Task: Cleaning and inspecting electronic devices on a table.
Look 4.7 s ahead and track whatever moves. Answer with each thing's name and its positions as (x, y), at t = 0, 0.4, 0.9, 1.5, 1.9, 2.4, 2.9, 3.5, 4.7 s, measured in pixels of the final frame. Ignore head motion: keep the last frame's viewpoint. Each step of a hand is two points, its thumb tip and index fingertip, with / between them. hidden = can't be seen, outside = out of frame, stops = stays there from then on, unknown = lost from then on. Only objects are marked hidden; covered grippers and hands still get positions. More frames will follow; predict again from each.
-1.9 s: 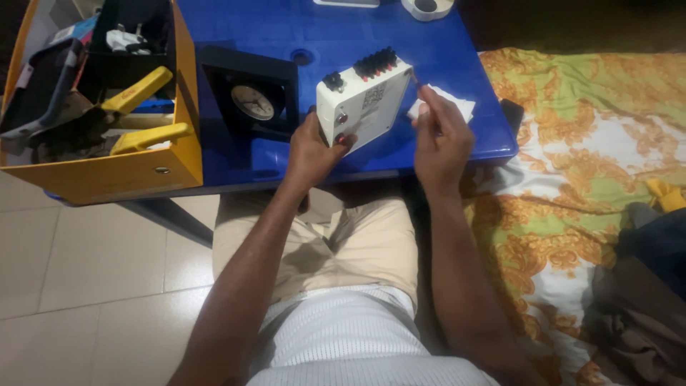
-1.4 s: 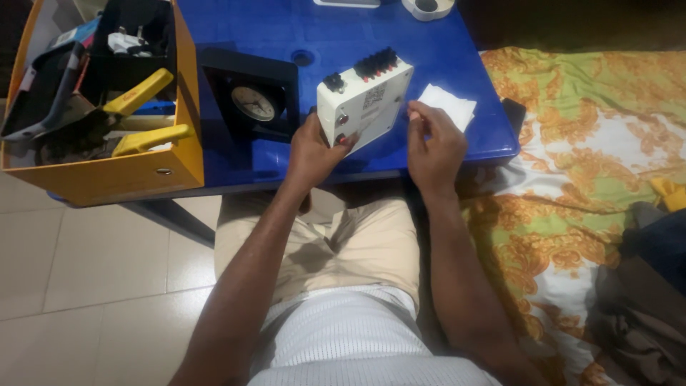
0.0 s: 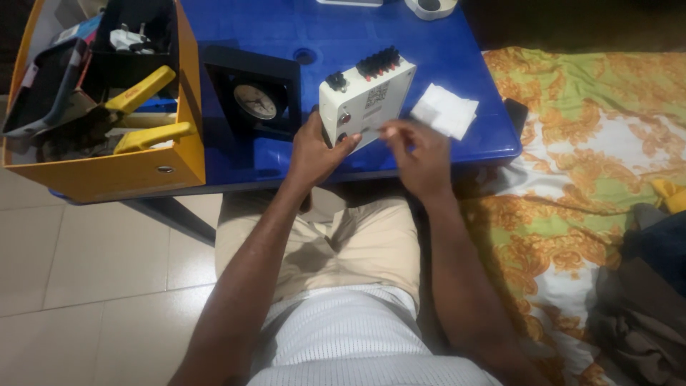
thin red cleaning swab: (376, 130) (378, 119) (364, 123) (359, 124) (364, 125) (367, 125) (369, 122) (363, 135) (368, 136)
left hand: (358, 137)/(336, 115) (345, 130)/(336, 113) (339, 129)/(339, 112) stops
right hand: (389, 127)/(385, 123) (393, 124)/(387, 117) (382, 131)/(376, 120) (377, 138)/(370, 123) (382, 134)/(372, 124) (388, 126)/(377, 120) (391, 127)/(380, 120) (377, 139)/(370, 133) (384, 134)/(374, 132)

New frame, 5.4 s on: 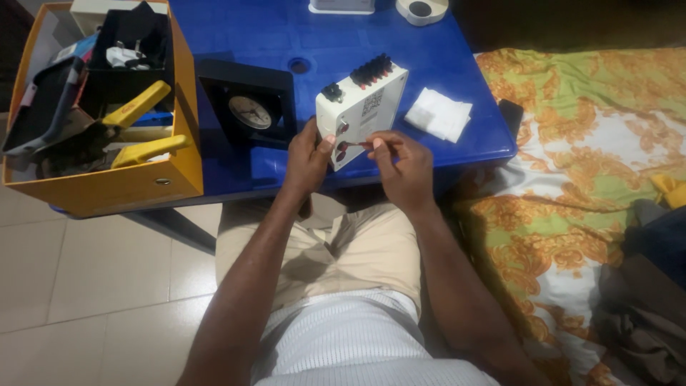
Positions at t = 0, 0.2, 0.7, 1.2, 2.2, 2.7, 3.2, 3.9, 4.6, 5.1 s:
right hand: (377, 139)/(370, 137) (376, 138)/(368, 138) (383, 133)/(374, 134) (377, 133)/(372, 132) (374, 140)/(369, 136) (371, 145)/(369, 139) (366, 147)/(365, 141) (365, 147)/(360, 142) (356, 156)/(352, 148) (360, 152)/(356, 146)

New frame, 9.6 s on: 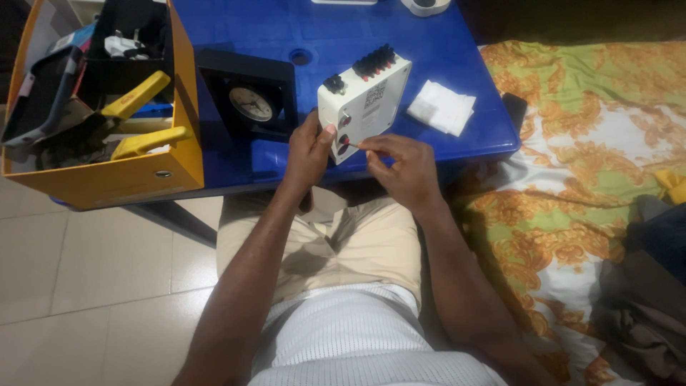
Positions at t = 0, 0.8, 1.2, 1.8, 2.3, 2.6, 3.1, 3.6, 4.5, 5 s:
thin red cleaning swab: (356, 146) (351, 140) (350, 143) (357, 137) (354, 131) (353, 124) (349, 139) (361, 126) (360, 122) (379, 115)
right hand: (369, 152)/(362, 142) (367, 151)/(360, 140) (363, 154)/(356, 142) (370, 148)/(364, 135) (371, 148)/(366, 136) (365, 148)/(358, 135) (362, 154)/(356, 145) (372, 144)/(365, 130) (374, 143)/(367, 128) (385, 135)/(384, 120)

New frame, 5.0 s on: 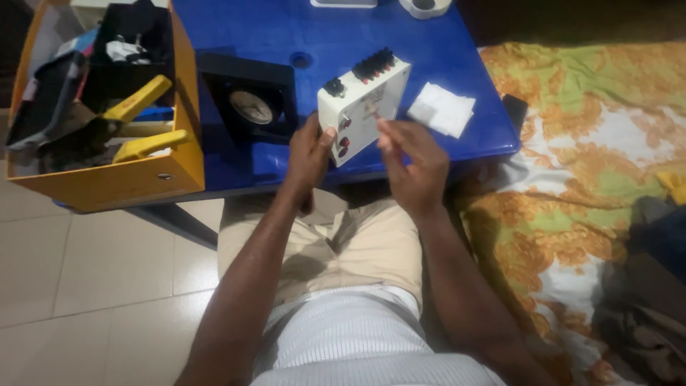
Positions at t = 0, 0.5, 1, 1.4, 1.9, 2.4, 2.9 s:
thin red cleaning swab: (376, 116) (403, 92) (412, 90) (402, 111) (395, 128) (377, 144) (400, 121)
left hand: (332, 128)/(331, 119) (347, 139)/(335, 116) stops
right hand: (383, 136)/(381, 121) (411, 114)/(411, 94) (418, 111)/(417, 92) (414, 122)/(412, 111) (401, 135)/(402, 126) (391, 146)/(386, 138) (407, 130)/(406, 121)

